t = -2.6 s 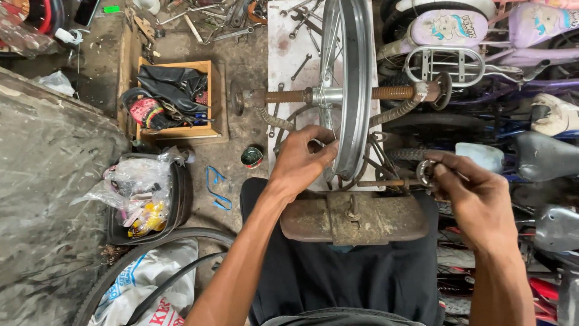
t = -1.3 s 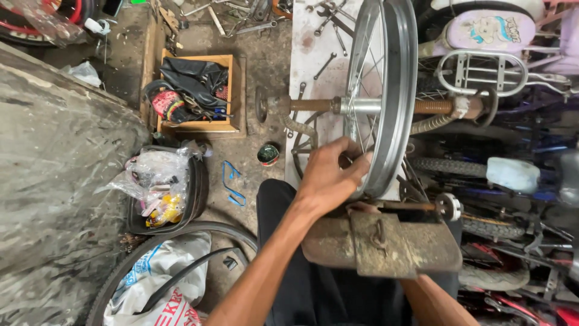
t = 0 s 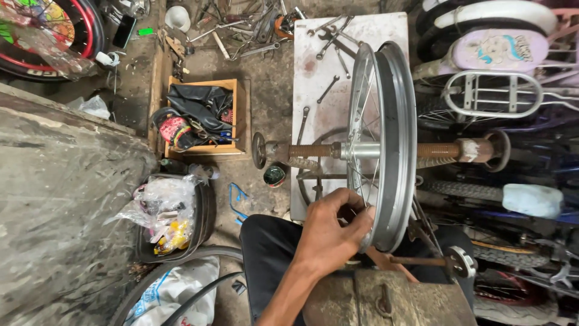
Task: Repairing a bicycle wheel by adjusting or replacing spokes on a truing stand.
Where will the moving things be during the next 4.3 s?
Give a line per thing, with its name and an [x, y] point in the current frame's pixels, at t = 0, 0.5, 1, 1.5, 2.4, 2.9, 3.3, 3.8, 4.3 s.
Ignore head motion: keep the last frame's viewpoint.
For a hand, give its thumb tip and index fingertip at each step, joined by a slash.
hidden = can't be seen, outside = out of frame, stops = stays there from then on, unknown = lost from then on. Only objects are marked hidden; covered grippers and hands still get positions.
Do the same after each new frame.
silver spoked bicycle wheel: [382, 149] [379, 157] [382, 157] stops

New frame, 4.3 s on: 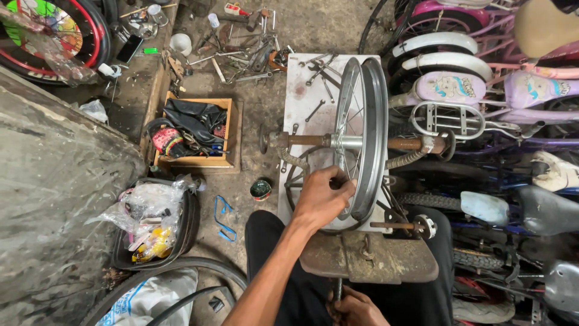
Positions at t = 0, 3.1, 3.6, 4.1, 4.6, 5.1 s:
red-handled pliers: hidden hidden [428, 251] [411, 244] [394, 235] [391, 233]
left hand: [353, 184]/[349, 189] [350, 189]/[356, 173] [335, 179]/[348, 162] [389, 67]/[361, 49] [396, 101]/[370, 71] [392, 106]/[356, 65]

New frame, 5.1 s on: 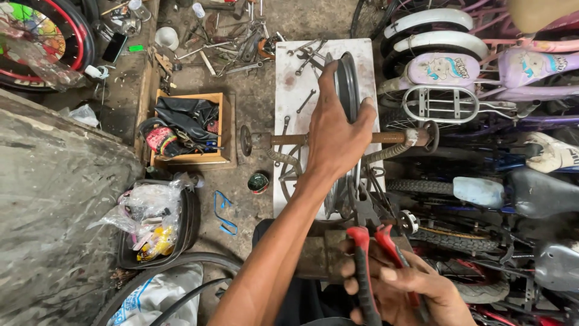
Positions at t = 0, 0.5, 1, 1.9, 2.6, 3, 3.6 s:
red-handled pliers: [371, 235] [373, 231] [366, 230] [368, 230] [401, 252] [401, 254] [405, 264]
left hand: [366, 107]/[329, 64] [365, 107]/[327, 62] [362, 104]/[327, 61] [363, 102]/[327, 59] [350, 73]/[333, 48] [349, 76]/[333, 52] [352, 81]/[348, 66]
right hand: [390, 272]/[358, 243] [396, 237]/[362, 253] [382, 240]/[360, 254] [385, 255]/[349, 243] [399, 282]/[371, 256] [397, 283]/[375, 253] [406, 291]/[365, 275]

